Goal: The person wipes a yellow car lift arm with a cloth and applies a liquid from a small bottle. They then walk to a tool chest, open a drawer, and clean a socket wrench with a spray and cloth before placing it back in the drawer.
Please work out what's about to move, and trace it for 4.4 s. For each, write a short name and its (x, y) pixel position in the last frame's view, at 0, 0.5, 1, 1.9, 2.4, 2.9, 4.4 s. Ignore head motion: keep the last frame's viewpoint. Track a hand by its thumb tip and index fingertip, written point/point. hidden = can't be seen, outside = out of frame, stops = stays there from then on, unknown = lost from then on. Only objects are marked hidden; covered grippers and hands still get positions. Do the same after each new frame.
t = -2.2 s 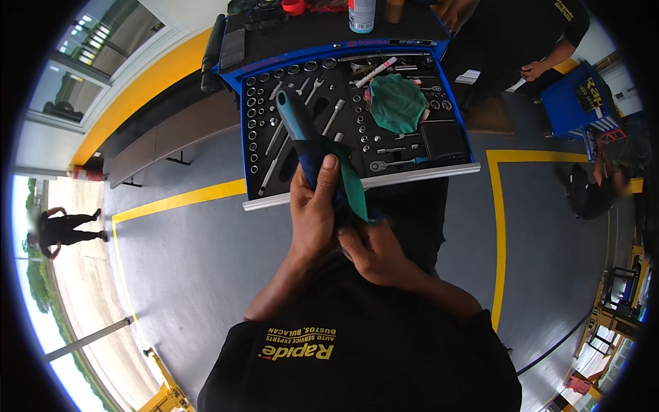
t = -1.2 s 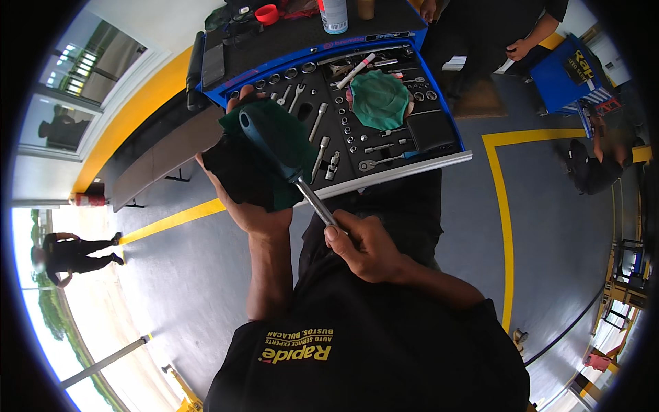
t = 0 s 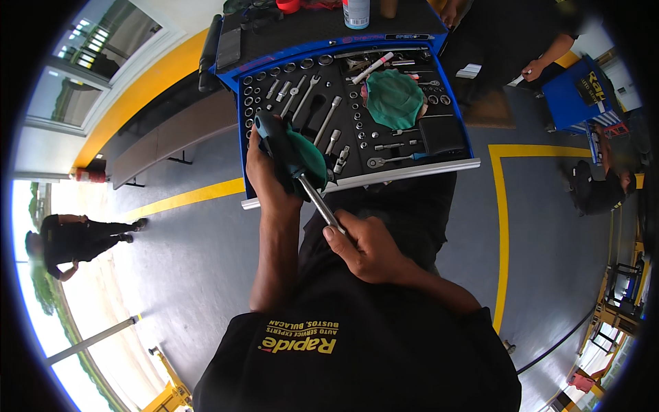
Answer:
socket wrench with blue-black handle: (299, 174) (302, 173) (278, 163) (282, 170) (277, 174) (283, 176) (282, 177)
green and dark navy cloth: (302, 160) (300, 162) (272, 157) (271, 164) (262, 165) (269, 171) (270, 170)
green cloth with pink underside: (394, 98) (394, 98) (393, 93) (273, 21) stops
left hand: (252, 137)/(273, 118) (253, 140)/(281, 135) (244, 148)/(247, 136) (244, 154)/(253, 130) (239, 153)/(251, 132) (245, 156)/(255, 134) (245, 158)/(257, 140)
right hand: (326, 233)/(336, 241) (335, 206)/(344, 201) (403, 107)/(409, 97) (310, 131)/(311, 127) (428, 278)/(430, 269) (436, 297)/(433, 295) (470, 262)/(475, 260)

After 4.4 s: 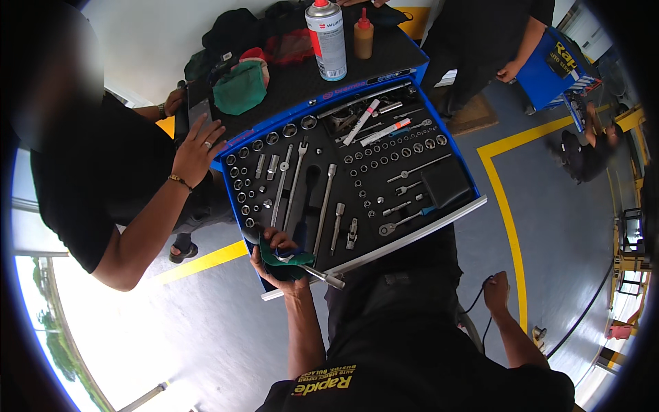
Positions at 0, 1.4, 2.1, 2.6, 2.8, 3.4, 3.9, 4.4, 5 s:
socket wrench with blue-black handle: (297, 263) (289, 258) (288, 347) (327, 347) (371, 315) (394, 299) (348, 313) (349, 300) (338, 300)
green and dark navy cloth: (283, 259) (277, 253) (248, 340) (267, 330) (349, 308) (320, 304) (313, 283) (315, 283) (309, 280)
left hand: (254, 251)/(261, 229) (243, 246)/(252, 230) (171, 371)/(149, 277) (226, 381)/(209, 309) (278, 361)/(280, 286) (276, 319)/(304, 288) (258, 286)/(278, 256) (243, 251)/(274, 233) (276, 284)/(264, 254)
right hand: (489, 282)/(494, 279) (471, 326)/(472, 320) (338, 362)/(329, 328) (371, 361)/(378, 351) (402, 345)/(400, 346) (421, 334)/(410, 344) (382, 336)/(391, 338) (387, 327)/(395, 338) (369, 321)/(380, 318)

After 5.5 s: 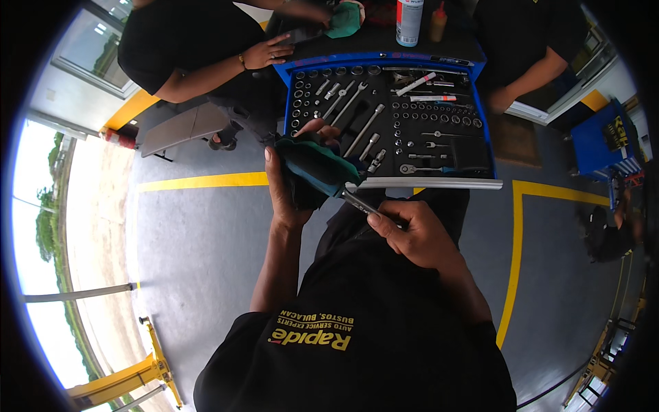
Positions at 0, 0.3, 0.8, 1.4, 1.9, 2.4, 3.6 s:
socket wrench with blue-black handle: (340, 192) (344, 150) (336, 156) (344, 162) (363, 171) (382, 181) (383, 183)
green and dark navy cloth: (312, 173) (318, 154) (329, 166) (349, 147) (370, 150) (415, 137) (368, 181)
left hand: (269, 141)/(306, 117) (306, 131)/(308, 130) (335, 166)/(318, 154) (342, 168)/(334, 144) (358, 174)/(360, 153) (373, 186)/(366, 178) (351, 178)/(371, 192)
right hand: (368, 216)/(377, 232) (369, 160)/(376, 161) (346, 148)/(343, 148) (364, 121)/(349, 126) (389, 124)/(373, 122) (447, 123)/(431, 119) (373, 196)/(379, 185)

